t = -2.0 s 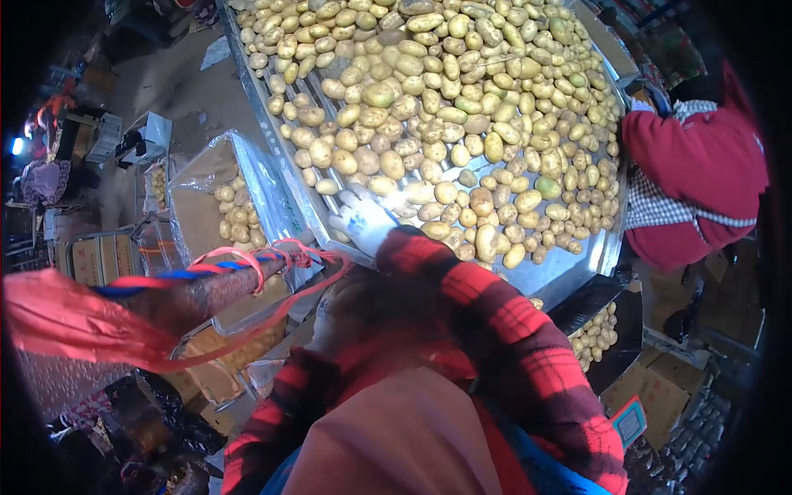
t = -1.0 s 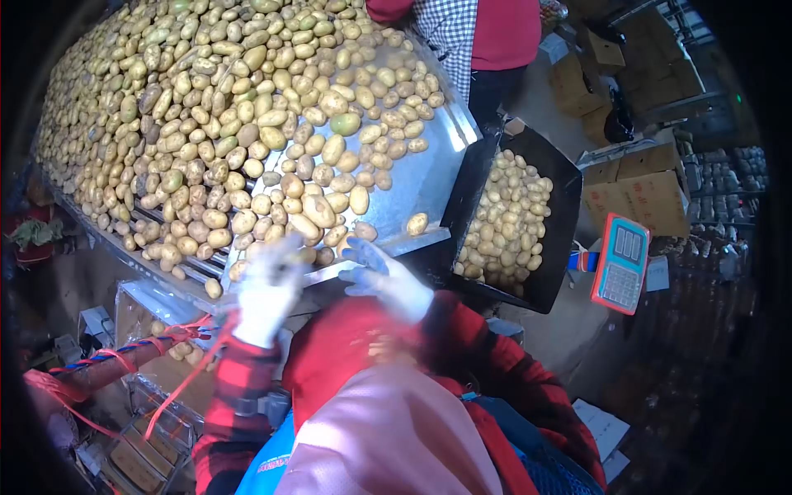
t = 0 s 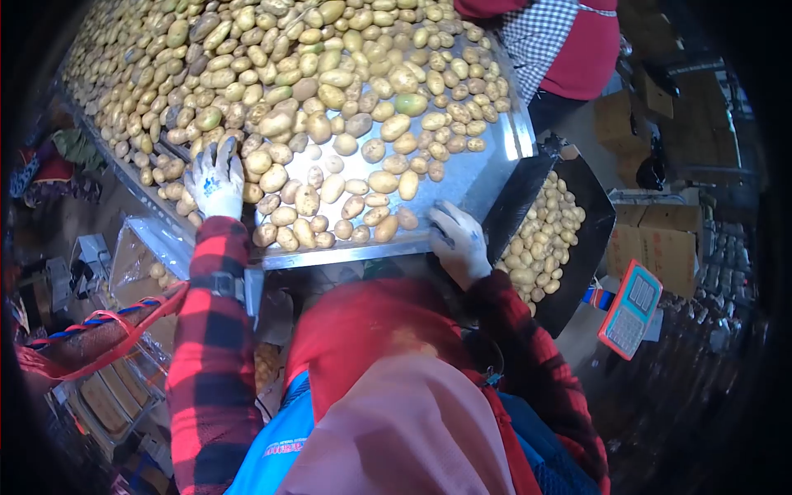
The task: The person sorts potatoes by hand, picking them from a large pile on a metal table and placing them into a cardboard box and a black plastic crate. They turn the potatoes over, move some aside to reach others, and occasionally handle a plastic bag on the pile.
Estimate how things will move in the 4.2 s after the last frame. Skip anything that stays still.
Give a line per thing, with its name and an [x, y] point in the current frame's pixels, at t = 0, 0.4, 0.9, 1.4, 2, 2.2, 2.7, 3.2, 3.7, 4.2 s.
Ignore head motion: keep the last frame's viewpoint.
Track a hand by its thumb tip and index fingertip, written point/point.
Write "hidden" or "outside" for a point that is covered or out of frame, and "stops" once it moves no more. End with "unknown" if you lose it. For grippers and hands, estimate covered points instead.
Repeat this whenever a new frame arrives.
pale oval potato: hidden hidden hidden [268, 241] [268, 241] [268, 241] [264, 230] [259, 215] hidden hidden
left hand: [237, 158]/[232, 143] [267, 254]/[261, 234] [290, 260]/[291, 244] [274, 275]/[268, 256] [274, 283]/[268, 260] [268, 275]/[262, 254] [293, 239]/[272, 232] [243, 212]/[281, 202] [272, 230]/[279, 220] [263, 221]/[261, 208]
right hand: [436, 232]/[433, 214] [376, 171]/[369, 150] [334, 238]/[331, 228] [499, 253]/[505, 233] [319, 235]/[312, 219] [331, 225]/[323, 206] [326, 234]/[325, 222] [310, 219]/[303, 189] [545, 235]/[553, 211] [222, 107]/[208, 97]

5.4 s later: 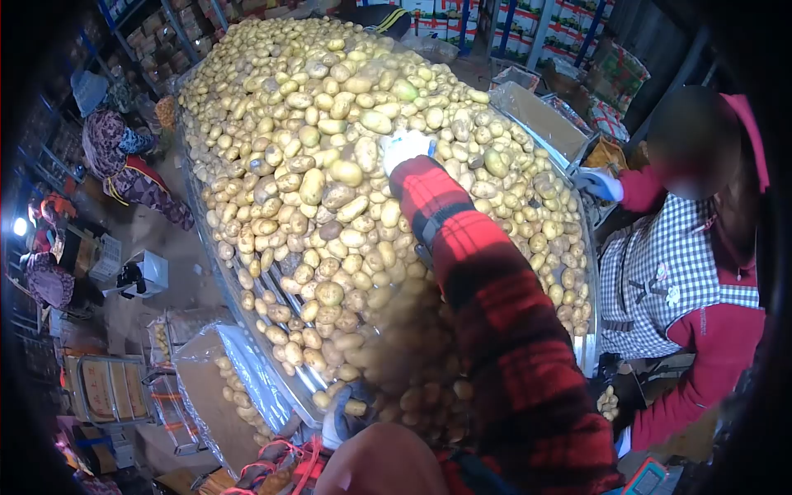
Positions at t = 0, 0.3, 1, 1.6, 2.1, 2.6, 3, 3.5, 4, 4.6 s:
small oval potato: [355, 407] [361, 417] [372, 436] hidden hidden hidden hidden hidden hidden hidden
pair of small yellow potatoes: hidden [403, 199] outside hidden hidden hidden hidden hidden hidden hidden
left hand: [353, 395]/[367, 390] [357, 406]/[370, 400] [369, 416]/[388, 410] [455, 471]/[478, 466] [456, 479]/[464, 480] [409, 445]/[418, 433] [363, 401]/[366, 390] [380, 358]/[377, 338] [383, 388]/[386, 374] [329, 384]/[346, 370]
right hand: [391, 158]/[390, 146] [394, 206]/[394, 194] outside/[491, 476] [440, 484]/[451, 460] [448, 476]/[455, 452] [574, 463]/[597, 449] [421, 379]/[417, 355] [382, 393]/[378, 375] [373, 234]/[368, 221] [352, 288]/[347, 280]

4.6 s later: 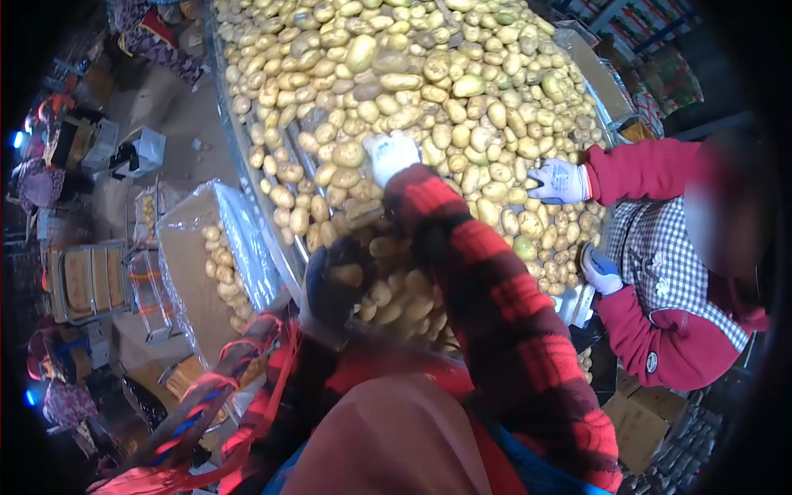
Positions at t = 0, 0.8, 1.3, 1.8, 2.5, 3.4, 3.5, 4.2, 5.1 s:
tan oval potato: [348, 275] [444, 324] hidden hidden hidden hidden hidden hidden hidden
left hand: [334, 258]/[354, 247] [446, 316]/[455, 286] [446, 318]/[455, 299] [391, 306]/[400, 297] [394, 266]/[398, 247] [432, 280]/[442, 273] [459, 282]/[471, 273] [391, 229]/[428, 226] [368, 221]/[391, 202]
right hand: [377, 159]/[373, 151] [431, 347]/[428, 312] [543, 406]/[566, 399] [396, 238]/[383, 233] [428, 322]/[433, 304] [523, 344]/[536, 331] [555, 393]/[574, 384] [442, 195]/[440, 172] [460, 242]/[440, 222]

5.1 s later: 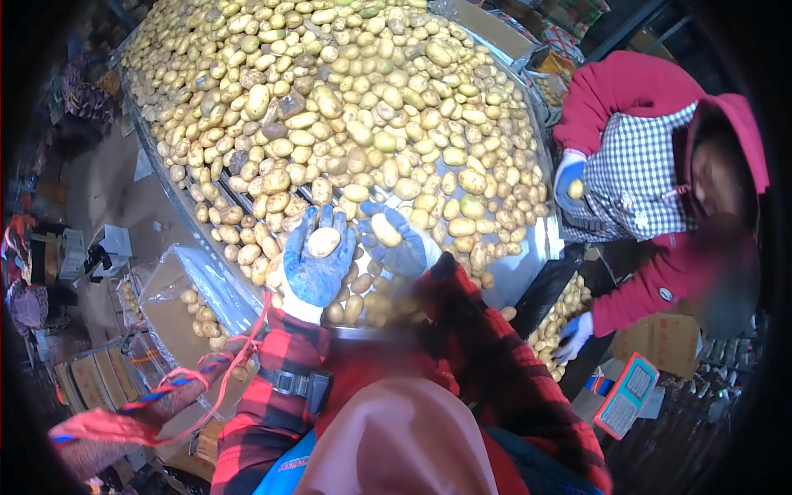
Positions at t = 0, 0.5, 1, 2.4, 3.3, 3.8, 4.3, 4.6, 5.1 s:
pale round potato: [323, 241] [433, 332] [558, 366] hidden hidden hidden hidden hidden hidden
slender pale potato: [385, 230] [437, 352] [554, 378] hidden hidden hidden hidden hidden hidden
handful of large yellow potatoes: hidden hidden hidden hidden [309, 244] [336, 262] [346, 271] [342, 285] [333, 312]
pair of yellow potatoes: hidden hidden hidden hidden hidden hidden hidden [387, 156] [380, 194]
left hand: [295, 231]/[310, 209] [441, 344]/[441, 300] [416, 326]/[422, 305] [350, 302]/[356, 285] [287, 229]/[295, 220] [315, 244]/[349, 234] [360, 273]/[347, 245] [370, 282]/[368, 246] [352, 304]/[357, 285]
right hand: [383, 221]/[363, 210] [440, 334]/[423, 309] [549, 375]/[558, 359] [397, 144]/[390, 131] [319, 116]/[311, 96] [408, 108]/[414, 86] [376, 207]/[374, 184] [382, 167]/[378, 149] [379, 207]/[385, 188]

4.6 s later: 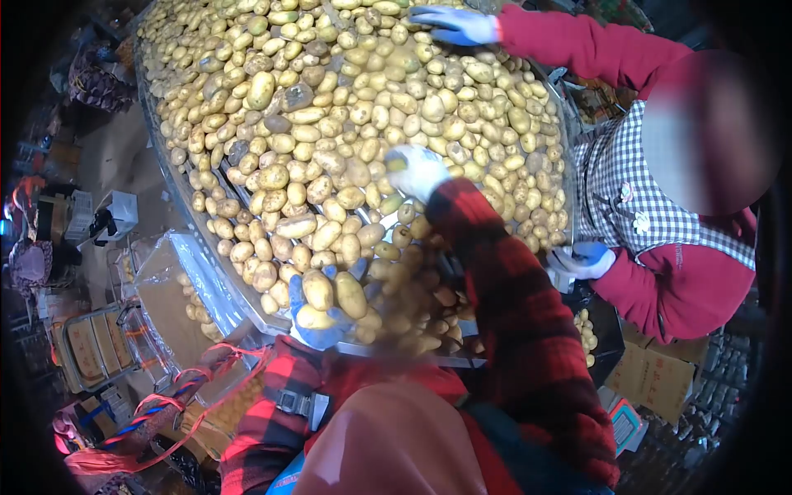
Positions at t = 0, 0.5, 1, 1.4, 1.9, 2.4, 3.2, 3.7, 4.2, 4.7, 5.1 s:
handful of large yellow potatoes: [328, 301] [314, 329] [249, 444] [200, 456] hidden hidden hidden hidden hidden hidden hidden
pair of yellow potatoes: [395, 165] [382, 206] [281, 426] [216, 455] hidden hidden hidden hidden hidden hidden hidden
brownish oval potato: hidden hidden hidden hidden hidden hidden [297, 328] [300, 361] [274, 458] hidden hidden
large blemished yellow potato: hidden hidden hidden hidden hidden hidden hidden hidden hidden [263, 407] [293, 402]
left hand: [358, 300]/[361, 263] [335, 326]/[342, 304] [239, 445]/[246, 443] [197, 465]/[202, 450] [220, 445]/[219, 442] [232, 399]/[236, 390] [281, 334]/[307, 320] [304, 347]/[315, 328] [271, 441]/[275, 437] [236, 422]/[245, 391] [258, 414]/[279, 381]
right hand: [387, 177]/[386, 156] [378, 220]/[388, 200] [282, 421]/[269, 412] [212, 450]/[215, 451] [269, 443]/[246, 434] [350, 372]/[342, 334] [294, 321]/[279, 297] [305, 335]/[309, 306] [324, 395]/[318, 369] [266, 422]/[258, 392] [313, 416]/[305, 386]

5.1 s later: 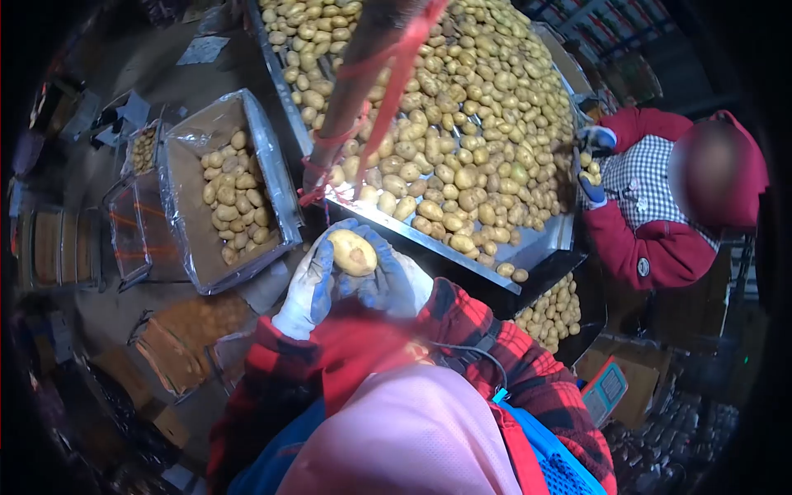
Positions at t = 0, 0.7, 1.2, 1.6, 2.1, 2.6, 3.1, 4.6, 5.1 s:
large blemished yellow potato: [351, 252] [331, 287] [319, 307] [391, 248] [403, 236] [446, 198] [424, 215] hidden hidden
pair of yellow potatoes: hidden hidden hidden hidden [528, 153] [528, 153] [519, 195] hidden hidden
left hand: [326, 243]/[347, 224] [274, 371]/[268, 361] [308, 290]/[321, 283] [373, 222]/[393, 223] [391, 205]/[411, 213] [434, 172]/[451, 177] [407, 189]/[431, 188] [339, 282]/[343, 271] [404, 224]/[412, 221]
right hand: [364, 278]/[356, 250] [452, 225]/[445, 216] [427, 148]/[422, 142] [384, 164]/[381, 160] [516, 172]/[517, 160] [508, 179]/[521, 168] [532, 189]/[504, 181] [420, 243]/[418, 218] [438, 186]/[436, 182]

